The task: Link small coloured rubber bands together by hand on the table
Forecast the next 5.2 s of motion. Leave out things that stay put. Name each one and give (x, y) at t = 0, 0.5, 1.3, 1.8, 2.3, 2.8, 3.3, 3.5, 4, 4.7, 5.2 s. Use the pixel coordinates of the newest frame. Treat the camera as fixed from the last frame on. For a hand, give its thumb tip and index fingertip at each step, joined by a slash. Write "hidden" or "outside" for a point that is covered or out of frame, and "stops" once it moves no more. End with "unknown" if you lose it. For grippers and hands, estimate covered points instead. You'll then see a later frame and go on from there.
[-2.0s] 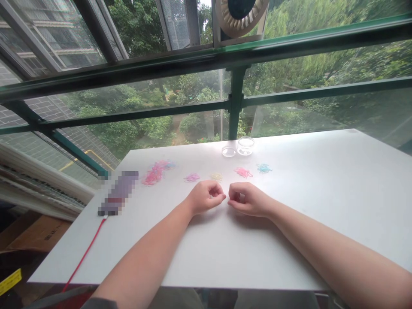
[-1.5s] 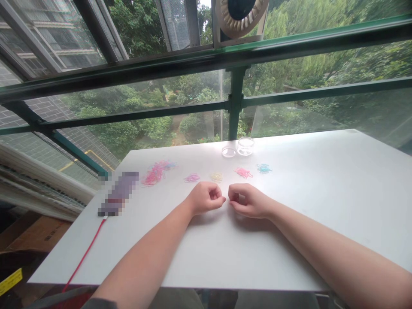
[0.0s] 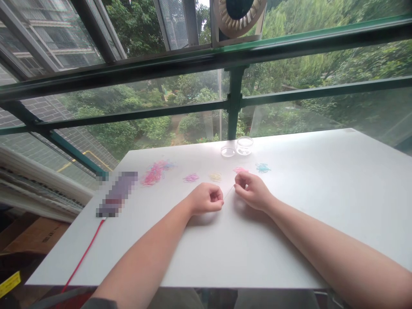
small pink rubber band link: (229, 194) (225, 199) (228, 190) (229, 187) (232, 185) (246, 173) (245, 170) hidden hidden hidden hidden
left hand: (221, 204)/(220, 205) (220, 206)/(217, 206) (220, 200)/(216, 201) (219, 202)/(216, 201) (223, 191)/(220, 189) (221, 192)/(219, 193) (220, 192)/(219, 193) (220, 192)/(219, 193) (221, 191)/(220, 193) (169, 182)/(168, 177) (157, 181)/(164, 173)
right hand: (238, 188)/(242, 189) (235, 203)/(238, 203) (237, 186)/(242, 188) (240, 180)/(245, 183) (234, 187)/(237, 189) (251, 173)/(250, 176) (254, 171)/(247, 171) (258, 169)/(247, 168) (234, 187)/(247, 194) (230, 197)/(242, 200) (229, 194)/(239, 200)

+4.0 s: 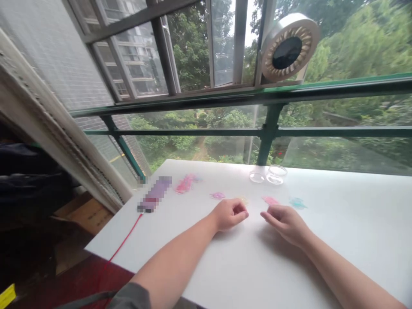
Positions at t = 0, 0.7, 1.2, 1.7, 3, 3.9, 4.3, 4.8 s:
small bunch of pink rubber bands: (182, 188) hidden hidden (181, 182) (212, 200) (250, 233) stops
left hand: (247, 215)/(245, 216) (198, 193)/(196, 188) (185, 190)/(192, 183) (181, 182)/(183, 180) (209, 201)/(213, 201) (246, 217)/(250, 215) (242, 220)/(248, 219) (242, 223)/(247, 219)
right hand: (261, 213)/(275, 225) (255, 223)/(269, 231) (255, 220)/(265, 230) (254, 220)/(264, 230) (255, 220)/(262, 227) (264, 224)/(258, 225) (262, 239)/(259, 235) (264, 233)/(259, 234)

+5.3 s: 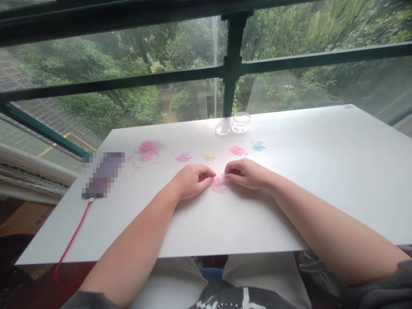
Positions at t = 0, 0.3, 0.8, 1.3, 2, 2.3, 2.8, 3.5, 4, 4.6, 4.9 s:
small bunch of pink rubber bands: (218, 183) (219, 184) (217, 186) (219, 194) stops
left hand: (211, 181)/(216, 179) (209, 175)/(217, 173) (207, 188)/(211, 184) (205, 185)/(204, 186) (212, 180)/(211, 181) (210, 182)/(209, 182) (214, 183)/(214, 184) (214, 182)/(216, 183) (218, 180)/(218, 180) (219, 178)/(220, 177) (220, 176)/(220, 176)
right hand: (228, 177)/(228, 180) (229, 178)/(228, 182) (222, 196)/(216, 184) (224, 199)/(220, 193) (230, 178)/(222, 179) (230, 175)/(222, 175) (226, 184)/(223, 182) (224, 180)/(225, 182) (222, 181)/(222, 178) (221, 178)/(222, 178) (222, 176)/(224, 177)

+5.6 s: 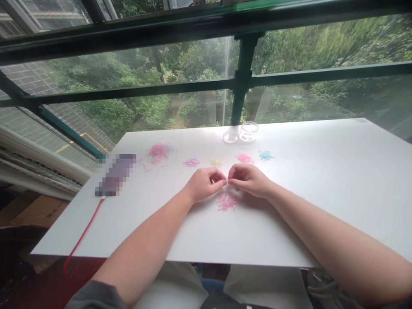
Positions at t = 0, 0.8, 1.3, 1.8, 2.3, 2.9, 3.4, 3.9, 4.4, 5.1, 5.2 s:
small pink rubber band link: (227, 181) (227, 182) (228, 181) (227, 182) (227, 182) (228, 182) (227, 182) (227, 182) (225, 172) (227, 185) (227, 185)
left hand: (226, 183)/(225, 183) (224, 182)/(225, 184) (225, 183)/(224, 186) (224, 184)/(222, 186) (224, 185)/(224, 187) (226, 185)/(227, 186) (224, 184)/(224, 185) (223, 183)/(221, 184) (214, 176)/(212, 179) (223, 187)/(222, 188) (222, 187)/(222, 189)
right hand: (230, 183)/(232, 182) (229, 186)/(230, 185) (230, 180)/(232, 185) (230, 182)/(232, 185) (230, 183)/(233, 186) (230, 183)/(233, 185) (231, 184)/(233, 186) (230, 183)/(233, 185) (237, 172)/(240, 174) (231, 188)/(234, 189) (232, 185)/(236, 187)

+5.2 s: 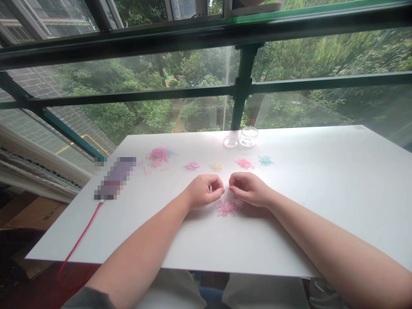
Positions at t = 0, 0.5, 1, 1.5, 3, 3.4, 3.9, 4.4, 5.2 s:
small pink rubber band link: (227, 190) (226, 190) (227, 186) (228, 182) (226, 186) (227, 179) (237, 168) (242, 164) (248, 161)
right hand: (232, 190)/(235, 192) (232, 190)/(233, 191) (233, 184)/(234, 185) (234, 179)/(235, 180) (233, 184)/(236, 186) (236, 175)/(237, 179) (241, 168)/(243, 173) (244, 165)/(244, 170) (252, 161)/(252, 164)

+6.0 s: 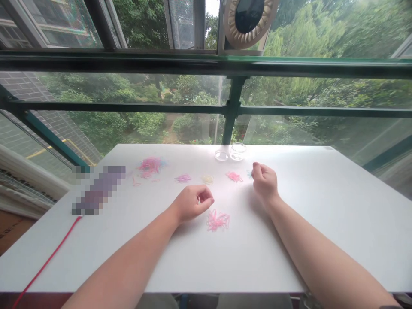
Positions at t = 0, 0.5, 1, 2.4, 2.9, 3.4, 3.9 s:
left hand: (211, 201)/(211, 204) (204, 205)/(210, 203) (208, 211)/(211, 212) (213, 207)/(214, 208) (214, 207)/(214, 208) (214, 205)/(214, 205) (214, 204)/(214, 202)
right hand: (255, 165)/(254, 178) (230, 204)/(222, 205) (229, 217)/(224, 216) (226, 209)/(223, 207) (224, 208)/(221, 204) stops

